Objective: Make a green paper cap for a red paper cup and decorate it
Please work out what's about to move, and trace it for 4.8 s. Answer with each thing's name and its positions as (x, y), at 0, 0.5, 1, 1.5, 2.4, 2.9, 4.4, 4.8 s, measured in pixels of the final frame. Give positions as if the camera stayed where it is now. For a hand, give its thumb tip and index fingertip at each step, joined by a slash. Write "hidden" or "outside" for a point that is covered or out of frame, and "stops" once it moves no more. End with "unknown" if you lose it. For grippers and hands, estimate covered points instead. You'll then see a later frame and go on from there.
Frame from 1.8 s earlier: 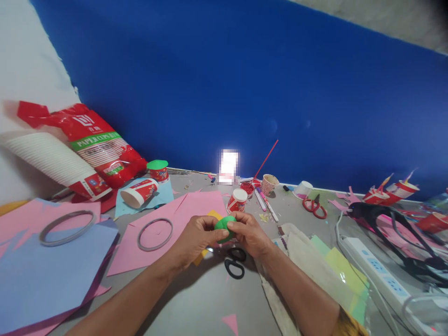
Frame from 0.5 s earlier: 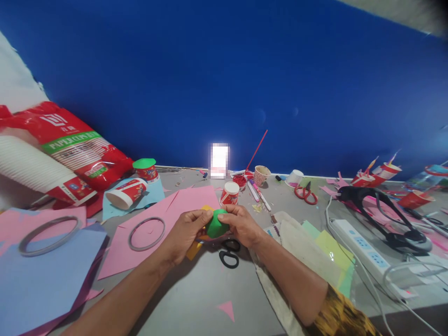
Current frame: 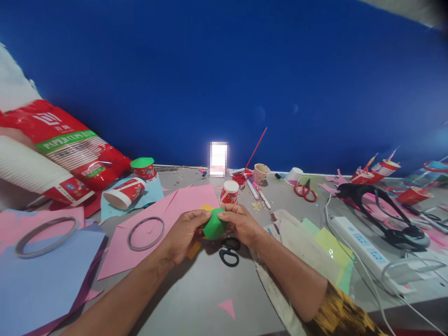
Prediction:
green paper cap: (215, 224) (216, 225) (214, 218) (215, 222) (213, 222) (213, 213) (213, 219) (207, 213)
left hand: (216, 211)/(215, 223) (218, 213)/(211, 228) (221, 217)/(216, 228) (220, 219)/(216, 228) (211, 207)/(214, 220) (211, 208)/(209, 218) (213, 217)/(209, 226) (208, 215)/(210, 212)
right hand: (217, 215)/(218, 219) (215, 213)/(219, 222) (217, 216)/(222, 224) (216, 217)/(222, 224) (216, 212)/(221, 221) (219, 208)/(219, 214) (217, 215)/(222, 223) (225, 198)/(228, 213)

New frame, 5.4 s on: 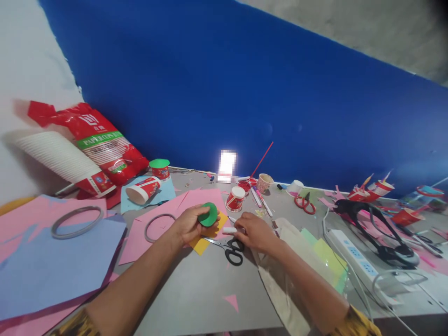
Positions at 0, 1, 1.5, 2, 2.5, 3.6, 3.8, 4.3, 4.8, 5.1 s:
green paper cap: (208, 215) (213, 213) (216, 213) (216, 216) (217, 213) (214, 219) (214, 218) (214, 221) (216, 221) (213, 224)
white glue stick: (230, 231) (218, 209) (221, 209) (220, 210) (223, 210) (219, 214) stops
left hand: (210, 209)/(212, 207) (215, 203)/(217, 211) (216, 206)/(223, 210) (216, 204)/(217, 214) (216, 207)/(217, 217) (217, 209)/(215, 220) (216, 209)/(213, 221) (215, 210)/(215, 220) (216, 209)/(217, 217) (215, 211)/(214, 223)
right hand: (236, 233)/(236, 232) (217, 213)/(219, 214) (220, 211)/(222, 214) (220, 214)/(221, 212) (222, 213)/(225, 215) (217, 218)/(222, 219) stops

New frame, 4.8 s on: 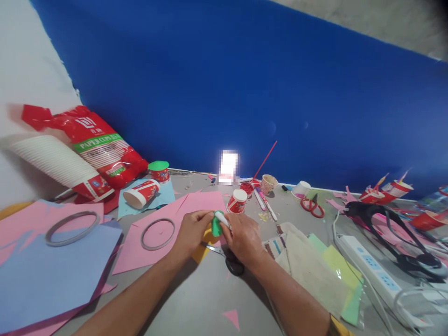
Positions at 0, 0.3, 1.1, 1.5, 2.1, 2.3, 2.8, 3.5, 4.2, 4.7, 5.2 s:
green paper cap: (216, 228) (213, 230) (216, 225) (214, 228) (214, 230) (215, 227) (214, 230) (215, 229) (209, 225) (196, 233) (196, 233)
white glue stick: (223, 219) (221, 222) (223, 220) (221, 223) (221, 224) (223, 222) (221, 222) (223, 223) (258, 200) (264, 188) (256, 192)
left hand: (216, 215)/(217, 223) (215, 216)/(213, 229) (216, 214)/(215, 230) (215, 216)/(215, 229) (216, 218)/(216, 230) (216, 217)/(216, 229) (217, 215)/(216, 226) (215, 217)/(210, 230) (207, 216)/(213, 213) (242, 215)/(232, 193) (240, 207)/(239, 196)
right hand: (221, 222)/(225, 223) (219, 225)/(224, 226) (221, 223)/(228, 225) (219, 227)/(224, 227) (220, 226)/(224, 225) (222, 225)/(226, 223) (220, 226)/(225, 225) (223, 225)/(225, 223) (252, 196)/(253, 196) (257, 186)/(259, 192) (251, 194)/(251, 197)

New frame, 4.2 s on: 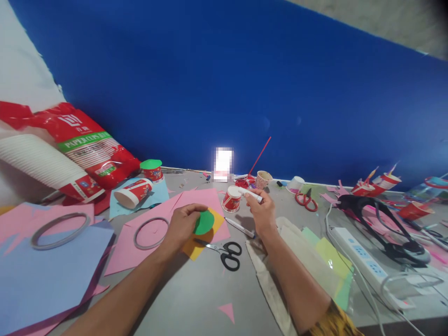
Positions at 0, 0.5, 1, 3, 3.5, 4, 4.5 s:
green paper cap: (204, 222) (189, 230) stops
red paper cup with white base: (232, 199) (232, 199) (231, 198) hidden hidden (224, 220) (232, 224)
white glue stick: (253, 196) (258, 184) (250, 188) hidden hidden (245, 216) (251, 209)
left hand: (202, 214)/(208, 210) (237, 211)/(226, 190) (235, 203)/(234, 193) unknown
right hand: (247, 192)/(247, 192) (251, 182)/(254, 188) (245, 190)/(245, 193) unknown

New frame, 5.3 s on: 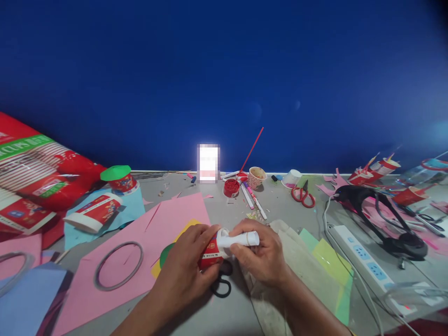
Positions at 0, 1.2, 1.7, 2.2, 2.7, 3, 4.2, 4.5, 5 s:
green paper cap: (167, 255) (167, 255) (167, 255) (167, 255) (167, 255) (167, 255) (167, 255) (167, 255) (184, 257)
red paper cup with white base: (212, 250) (208, 246) (206, 249) (204, 246) (208, 293) (210, 283) (175, 250) (183, 275) (183, 275)
white glue stick: (239, 240) (245, 228) (238, 243) (250, 231) (252, 223) (252, 230) (240, 196) (241, 200) (250, 212)
left hand: (211, 256)/(222, 229) (206, 248)/(213, 220) (210, 250)/(215, 224) (212, 248)/(211, 223) (209, 279)/(220, 249) (209, 261)/(216, 239) (195, 225)/(184, 206) (183, 226)/(176, 215) (174, 253)/(168, 260)
right hand: (234, 242)/(230, 240) (241, 225)/(241, 229) (231, 246)/(228, 243) (245, 232)/(243, 234) (249, 221)/(245, 221) (253, 222)/(246, 227) (236, 208)/(237, 205) (237, 207)/(239, 208) (241, 213)/(241, 209)

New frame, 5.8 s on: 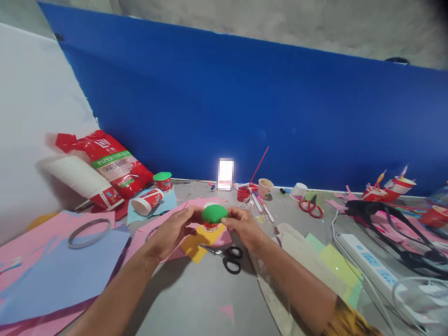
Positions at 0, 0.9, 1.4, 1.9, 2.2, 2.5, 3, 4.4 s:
green paper cap: (214, 214) (212, 207) stops
red paper cup with white base: (211, 224) (211, 224) (205, 216) (206, 217) (206, 217) (209, 218) (210, 219) (213, 217)
left hand: (199, 207)/(207, 217) (208, 204)/(203, 210) (205, 202)/(200, 209) (205, 203)/(199, 208) (205, 202)/(201, 205) (207, 210)/(208, 200) (207, 214)/(211, 202) (209, 216)/(214, 201)
right hand: (219, 222)/(220, 221) (219, 202)/(218, 198) (215, 209)/(212, 199) (213, 211)/(211, 200) (214, 211)/(210, 202) (214, 211)/(209, 201) (211, 221)/(215, 198) (205, 225)/(208, 211)

